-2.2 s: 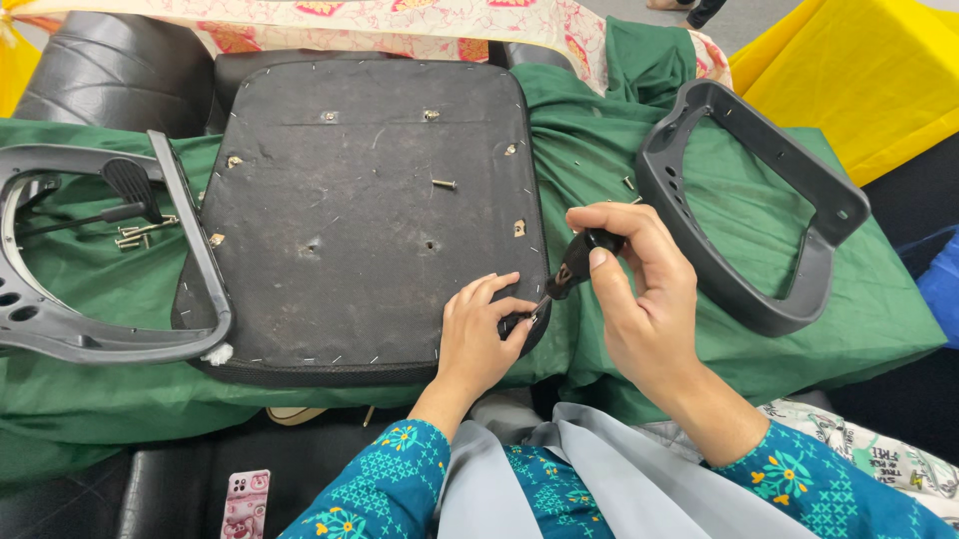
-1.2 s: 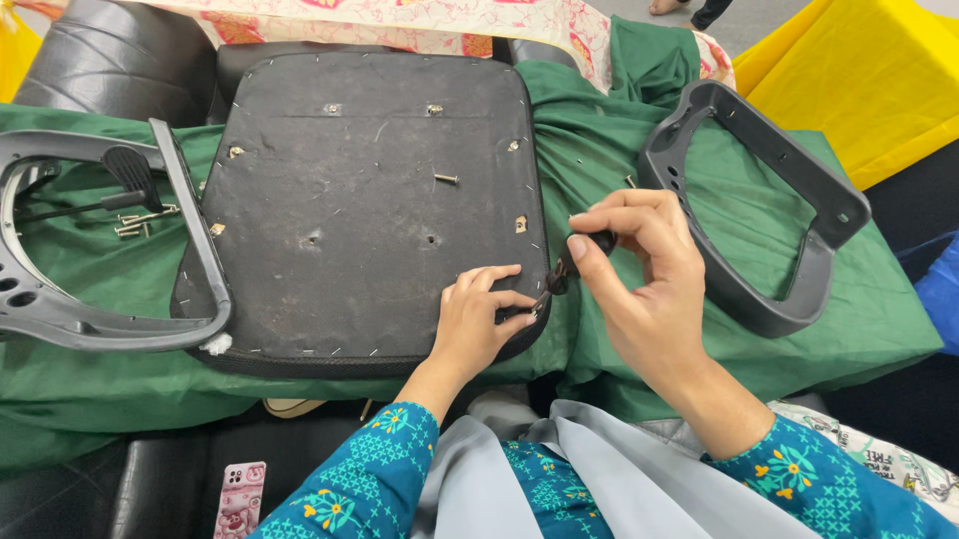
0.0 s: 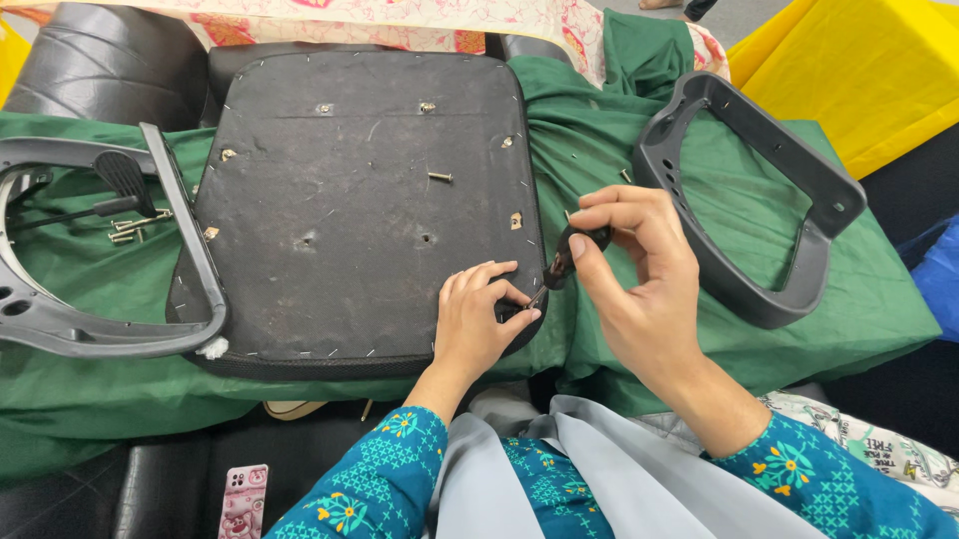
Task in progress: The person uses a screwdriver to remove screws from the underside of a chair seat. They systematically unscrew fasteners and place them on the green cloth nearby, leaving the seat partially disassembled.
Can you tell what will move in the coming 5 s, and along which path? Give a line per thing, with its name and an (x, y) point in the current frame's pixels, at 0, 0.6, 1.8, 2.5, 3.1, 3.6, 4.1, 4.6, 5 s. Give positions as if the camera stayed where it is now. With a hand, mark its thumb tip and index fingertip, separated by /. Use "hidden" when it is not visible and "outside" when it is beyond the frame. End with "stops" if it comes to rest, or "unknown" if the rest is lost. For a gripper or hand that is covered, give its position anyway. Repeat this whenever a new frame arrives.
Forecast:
black-handled screwdriver: (562, 262) (557, 262) (555, 269) (553, 269) (547, 272) (545, 274) (550, 272) (556, 272) (560, 264)
right hand: (576, 245)/(582, 223) (571, 246)/(571, 226) (567, 250)/(570, 228) (567, 261)/(567, 226) (563, 258)/(563, 227) (553, 249)/(556, 227) (558, 248)/(566, 231) (558, 247)/(568, 230) (581, 240)/(574, 214)

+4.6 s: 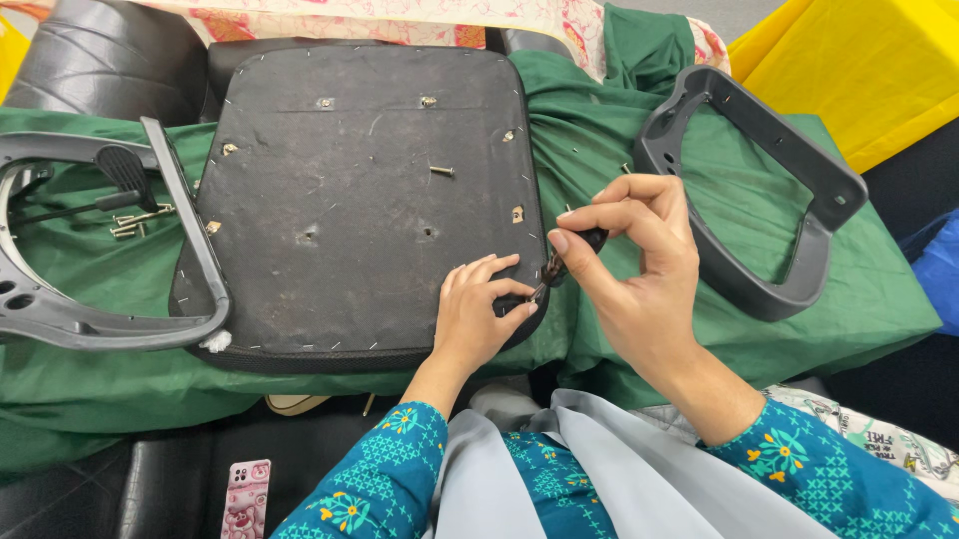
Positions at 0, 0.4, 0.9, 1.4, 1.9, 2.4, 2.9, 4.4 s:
right hand: (560, 238)/(570, 221) (583, 231)/(576, 205) (580, 233)/(571, 198) (574, 243)/(568, 216) (562, 238)/(571, 218) (566, 239)/(578, 217) stops

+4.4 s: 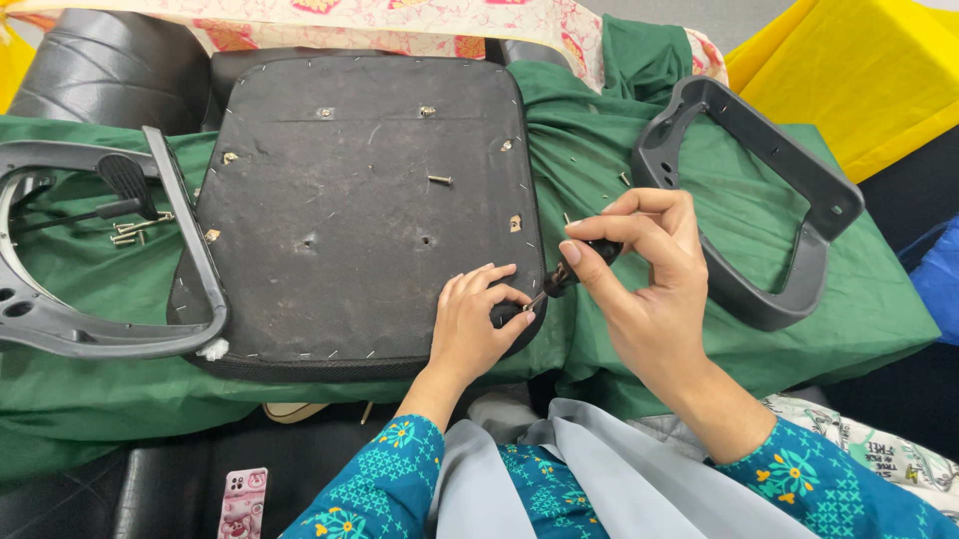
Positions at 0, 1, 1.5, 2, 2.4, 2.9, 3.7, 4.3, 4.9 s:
black-handled screwdriver: (563, 274) (569, 254) (563, 265) (555, 268) (557, 261) (556, 257) (551, 269) (557, 261) (559, 256)
right hand: (567, 250)/(578, 230) (596, 239)/(588, 205) (592, 250)/(584, 221) (563, 249)/(565, 225) (555, 234)/(572, 205) (570, 236)/(562, 197) (558, 252)/(569, 228) (571, 243)/(569, 210) (577, 239)/(574, 204)

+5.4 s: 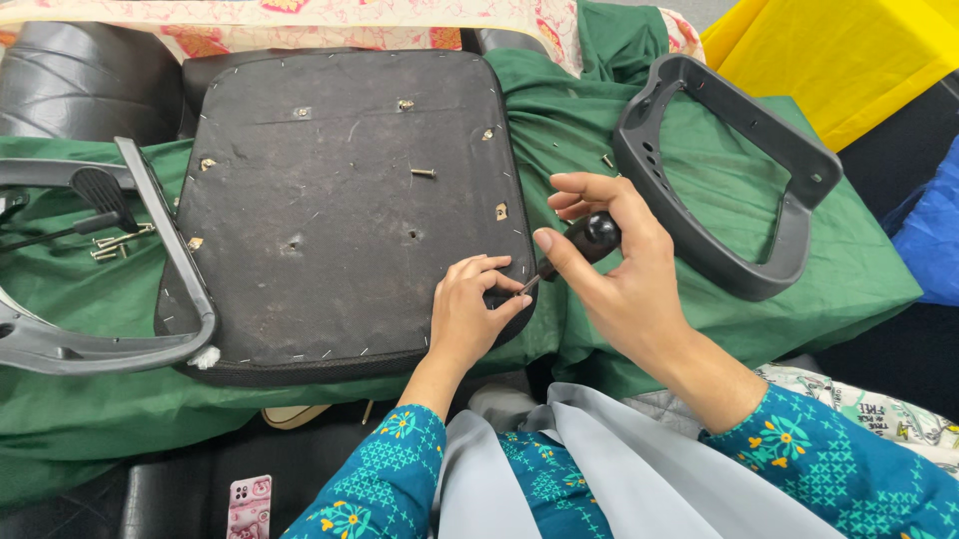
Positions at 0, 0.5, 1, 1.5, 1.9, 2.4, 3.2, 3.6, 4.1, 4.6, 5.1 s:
black-handled screwdriver: (566, 255) (571, 231) (535, 227) (523, 251) (514, 249) (518, 250) (519, 249) (518, 249) (518, 252) (518, 251) (526, 257)
right hand: (539, 235)/(556, 180) (587, 185)/(602, 183) (566, 239)/(563, 233) (526, 272)/(513, 263) (519, 275)/(513, 259) (523, 274)/(516, 258) (525, 272)/(517, 256) (523, 273)/(517, 257) (521, 278)/(518, 260) (506, 291)/(525, 286) (512, 289)/(523, 288)

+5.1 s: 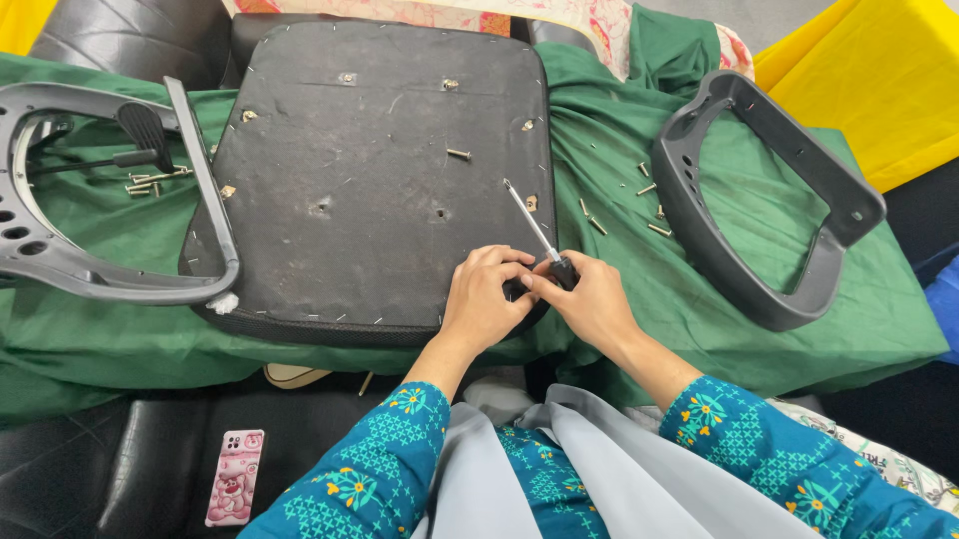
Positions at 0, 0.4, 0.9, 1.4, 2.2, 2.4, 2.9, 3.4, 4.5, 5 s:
black-handled screwdriver: (550, 250) (556, 253) (543, 259) (540, 261) (540, 262) (535, 264) (539, 259) (528, 266) (531, 258) (532, 259)
left hand: (534, 294)/(531, 282) (535, 292)/(527, 289) (516, 288)/(520, 262) (461, 235)/(423, 198) stops

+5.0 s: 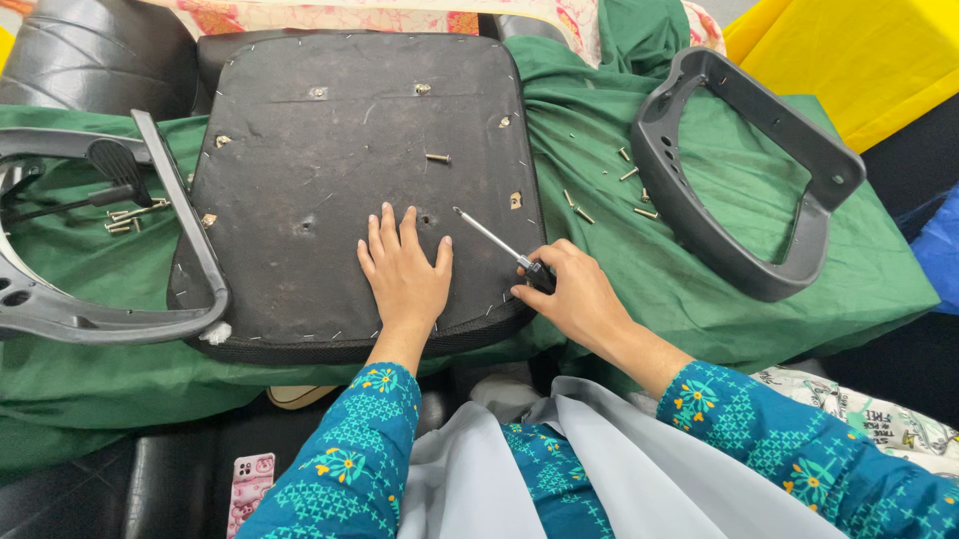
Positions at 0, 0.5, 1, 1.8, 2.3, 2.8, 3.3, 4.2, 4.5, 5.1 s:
left hand: (445, 241)/(408, 210) (446, 242)/(408, 209) (445, 241)/(408, 209) (445, 241)/(408, 209) (446, 241)/(407, 209) (447, 242)/(410, 210) (447, 243)/(410, 210) (450, 242)/(411, 209) (452, 234)/(421, 198) (457, 231)/(423, 197)

